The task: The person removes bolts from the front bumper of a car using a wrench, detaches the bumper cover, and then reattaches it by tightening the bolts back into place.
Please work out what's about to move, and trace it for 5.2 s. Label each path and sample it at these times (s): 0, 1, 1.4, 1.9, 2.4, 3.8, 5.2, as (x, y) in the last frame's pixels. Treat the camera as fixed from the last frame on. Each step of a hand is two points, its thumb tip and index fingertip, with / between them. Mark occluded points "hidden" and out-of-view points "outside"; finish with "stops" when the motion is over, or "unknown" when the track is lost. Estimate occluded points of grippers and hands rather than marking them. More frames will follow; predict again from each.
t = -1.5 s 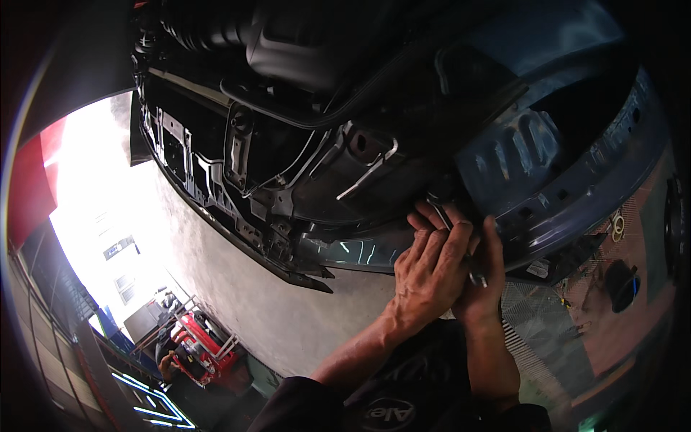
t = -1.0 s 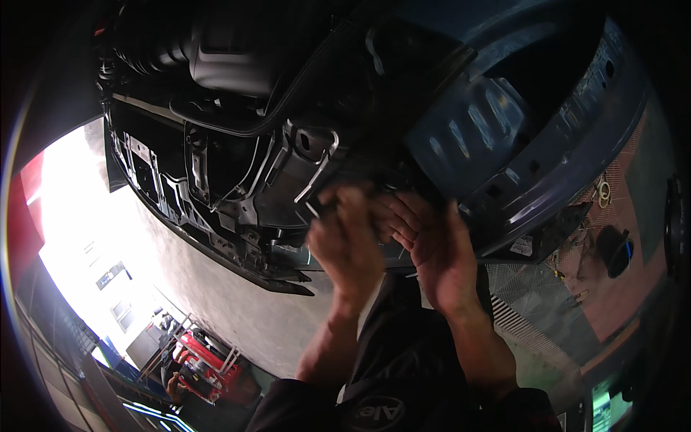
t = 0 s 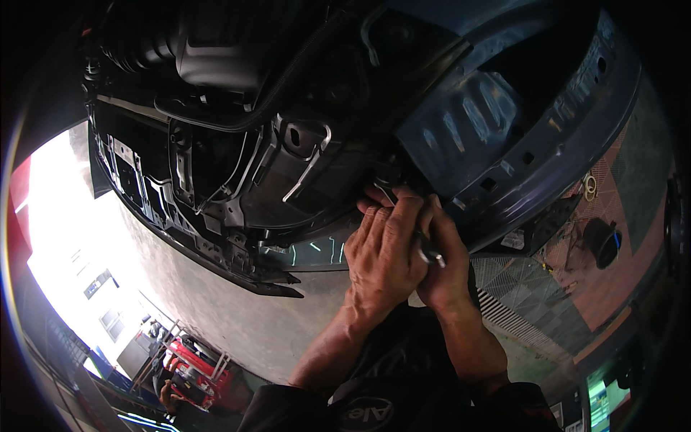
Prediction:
metal open-end wrench: (411, 225) (395, 228) (346, 238) (331, 200) (383, 234) (339, 245) (344, 238)
left hand: (409, 213)/(404, 193) (396, 206)/(384, 192) (348, 231)/(369, 220) (302, 196)/(340, 188) (373, 215)/(381, 207) (342, 240)/(364, 226) (341, 234)/(360, 214)

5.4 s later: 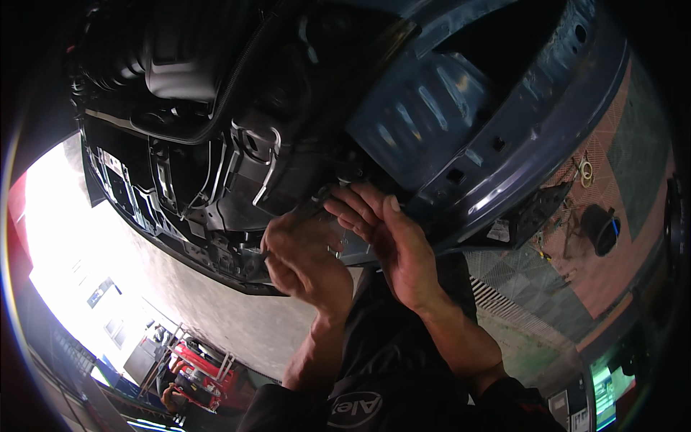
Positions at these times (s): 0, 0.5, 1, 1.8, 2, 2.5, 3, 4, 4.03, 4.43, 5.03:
metal open-end wrench: (292, 224) (202, 213) (240, 250) (324, 231) (324, 230) (316, 234) (321, 226) (322, 223) (321, 222) (323, 208) (312, 201)
left hand: (264, 246)/(298, 220) (177, 216)/(199, 197) (196, 236)/(236, 241) (336, 197)/(345, 192) (332, 202)/(342, 204) (323, 215)/(330, 223) (332, 204)/(343, 216) (327, 197)/(340, 204) (328, 194)/(342, 203) (328, 179)/(347, 187) (321, 175)/(336, 182)
right hand: (399, 193)/(347, 181) (342, 182)/(337, 183) (348, 182)/(341, 184) (444, 276)/(449, 253) (486, 269)/(493, 238) (494, 270)/(481, 252) (501, 264)/(493, 251) (482, 220)/(486, 198) (483, 221)/(486, 200) (428, 255)/(428, 236) (401, 255)/(399, 233)

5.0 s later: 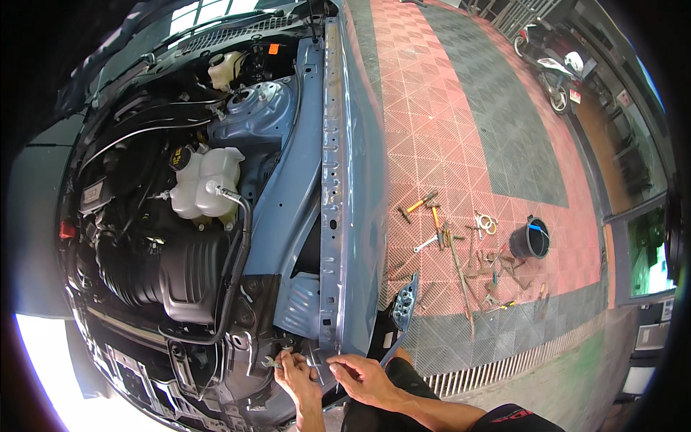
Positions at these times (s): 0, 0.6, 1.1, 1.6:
right hand: (335, 371)/(330, 361) (339, 370)/(335, 361) (352, 362)/(348, 354) (312, 363)/(308, 354)

